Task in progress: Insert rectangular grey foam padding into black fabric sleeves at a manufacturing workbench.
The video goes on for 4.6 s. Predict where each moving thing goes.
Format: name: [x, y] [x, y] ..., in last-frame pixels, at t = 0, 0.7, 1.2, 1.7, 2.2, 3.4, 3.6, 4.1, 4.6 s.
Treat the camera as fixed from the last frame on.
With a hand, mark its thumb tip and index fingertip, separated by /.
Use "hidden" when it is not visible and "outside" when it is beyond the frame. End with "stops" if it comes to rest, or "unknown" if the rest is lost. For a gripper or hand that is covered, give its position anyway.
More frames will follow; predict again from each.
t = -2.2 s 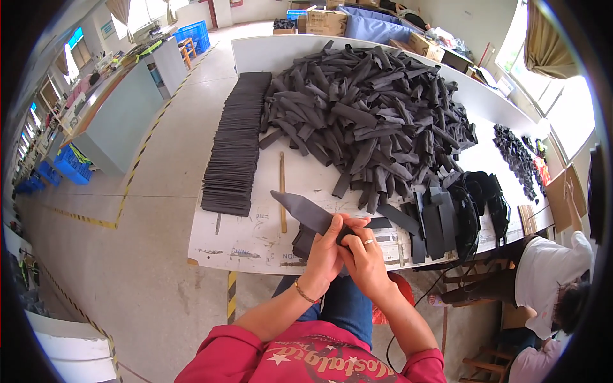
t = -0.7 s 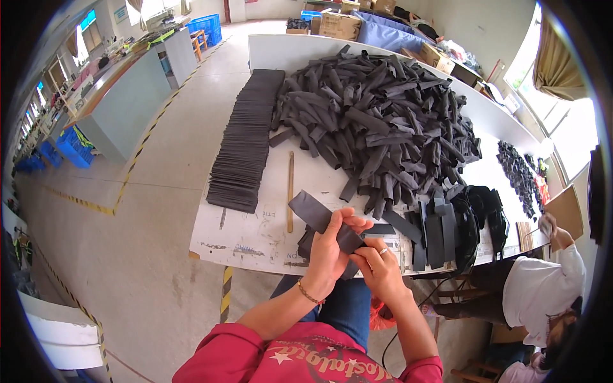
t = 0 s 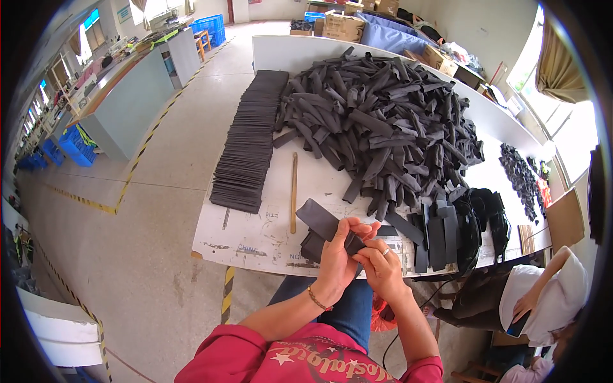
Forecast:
black fabric sleeve: [328, 226] [326, 225] [323, 224] [317, 222] [323, 220] [354, 249] [379, 266] [375, 269] [358, 232]
left hand: [340, 221]/[356, 220] [339, 222]/[356, 221] [333, 218]/[352, 217] [324, 212]/[343, 210] [330, 213]/[349, 211] [341, 229]/[338, 229] [368, 248]/[365, 249] [362, 241]/[363, 240] [332, 218]/[331, 212]
right hand: [358, 257]/[361, 253] [356, 256]/[359, 251] [351, 254]/[355, 248] [358, 243]/[357, 244] [356, 242]/[356, 244] [368, 255]/[366, 248] [383, 250]/[379, 245] [382, 251]/[376, 249] [379, 248]/[372, 247]

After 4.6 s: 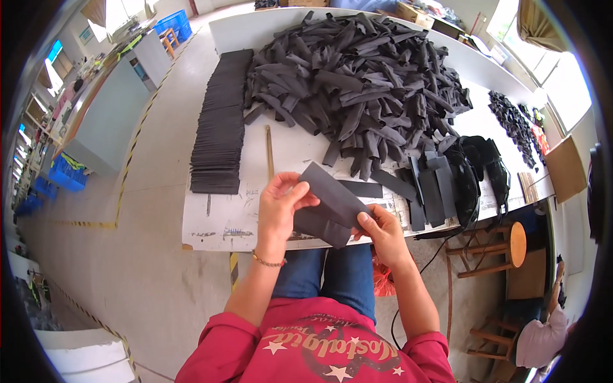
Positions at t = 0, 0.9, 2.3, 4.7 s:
black fabric sleeve: [335, 195] [317, 226] [328, 232] [328, 232]
grey foam strip: [360, 189] [360, 189] [346, 212] [361, 183]
left hand: [306, 185]/[304, 179] [291, 221]/[284, 217] [332, 210]/[334, 183] [322, 153]/[324, 149]
right hand: [363, 210]/[357, 210] [353, 225]/[361, 221] [366, 220]/[362, 220] [354, 177]/[358, 167]

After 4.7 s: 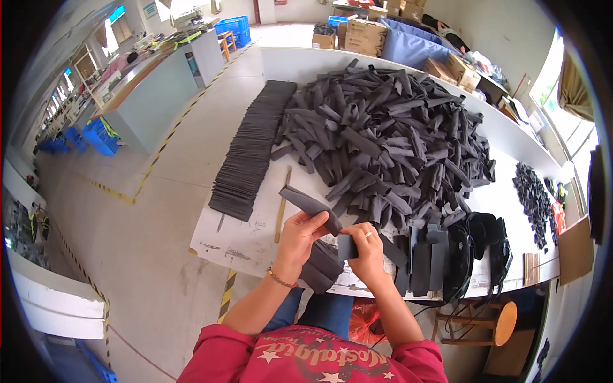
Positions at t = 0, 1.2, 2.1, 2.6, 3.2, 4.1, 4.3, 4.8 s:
black fabric sleeve: [310, 207] [300, 210] [287, 218] [279, 220] [278, 218] [277, 221] [280, 223] [286, 226]
grey foam strip: [349, 247] [342, 238] [330, 250] hidden hidden hidden hidden hidden
left hand: [322, 213]/[326, 208] [303, 209]/[311, 208] [311, 216]/[320, 214] [304, 218]/[314, 217] [294, 213]/[305, 210] [299, 222]/[312, 220] [300, 222]/[313, 220] [281, 208]/[294, 202]
right hand: [345, 239]/[350, 232] [334, 243]/[335, 229] [322, 253]/[330, 242] [309, 249]/[314, 238] [320, 257]/[324, 251] [308, 252]/[313, 246] [310, 257]/[317, 248] [317, 260]/[323, 255]

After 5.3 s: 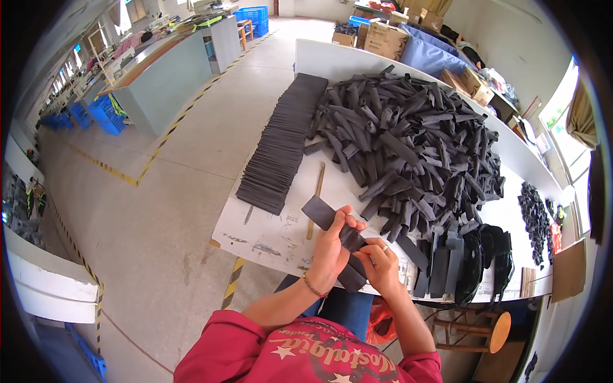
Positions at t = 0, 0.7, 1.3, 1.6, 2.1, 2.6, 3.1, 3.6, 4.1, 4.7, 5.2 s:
black fabric sleeve: [332, 223] [324, 221] [327, 217] [330, 217] [337, 215] [349, 217] [348, 226] [352, 257] [347, 264] [364, 269] [364, 269]
left hand: [339, 212]/[351, 208] [337, 213]/[349, 209] [328, 207]/[342, 201] [320, 202]/[334, 196] [327, 203]/[341, 198] [314, 199]/[326, 198] [322, 215]/[323, 217] [327, 251]/[321, 253] [322, 258]/[315, 251] [353, 240]/[350, 235] [362, 217]/[363, 207]
right hand: [358, 253]/[363, 252] [355, 251]/[359, 249] [348, 245]/[351, 244] [355, 241]/[355, 241] [353, 234]/[355, 232] [362, 246]/[368, 241] [371, 243]/[370, 242] [372, 270]/[372, 271] [363, 276]/[369, 278] [413, 189]/[418, 183] [386, 229]/[386, 228]

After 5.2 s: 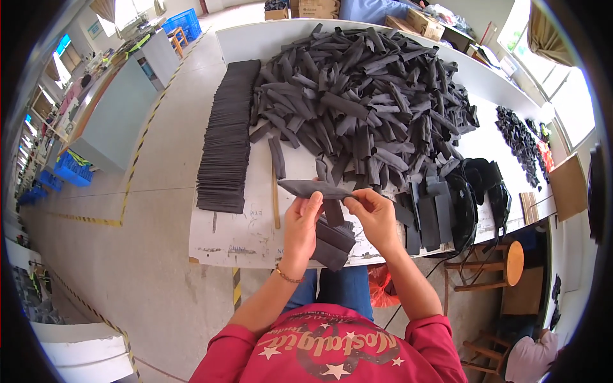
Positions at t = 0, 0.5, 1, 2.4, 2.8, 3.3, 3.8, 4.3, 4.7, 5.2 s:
black fabric sleeve: [314, 190] [310, 187] [283, 192] [316, 218] [319, 218] [316, 217] [295, 215] [316, 218] [314, 225] [314, 223]
grey foam strip: [402, 214] [402, 214] hidden [341, 246] [341, 246] [338, 229] [444, 200] hidden hidden hidden
grey foam strip: hidden hidden hidden hidden hidden hidden [324, 245] [341, 241] [332, 241] [332, 242]
left hand: [317, 193]/[318, 181] [312, 181]/[309, 176] [282, 187]/[283, 186] [341, 239]/[341, 216] [339, 240]/[342, 216] [336, 231]/[333, 223] [313, 223]/[316, 205] [339, 235]/[338, 214] [335, 243]/[338, 219] [337, 244]/[337, 222]
right hand: [349, 198]/[349, 197] [350, 204]/[348, 206] [376, 207]/[378, 202] [346, 247]/[346, 237] [345, 247]/[345, 238] [349, 240]/[348, 228] [437, 209]/[440, 208] [355, 247]/[361, 235] [338, 255]/[337, 241] [338, 254]/[336, 238]

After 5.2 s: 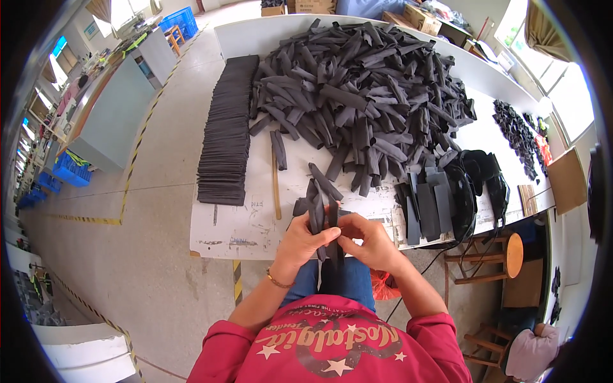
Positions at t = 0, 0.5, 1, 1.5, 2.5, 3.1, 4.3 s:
grey foam strip: [333, 230] [329, 221] [329, 221] [332, 222] [419, 192] hidden hidden
grey foam strip: hidden hidden hidden hidden [321, 243] [330, 235] [324, 222]
left hand: [339, 231]/[338, 209] [335, 223]/[331, 213] [333, 225]/[332, 208] [330, 224]/[329, 214] [329, 221]/[327, 202] [332, 231]/[335, 214] [328, 226]/[328, 207]
right hand: [339, 241]/[338, 225] [338, 233]/[337, 216] [338, 233]/[336, 217] [344, 230]/[344, 209] [415, 201]/[422, 193] [337, 251]/[333, 238] [336, 233]/[332, 216]

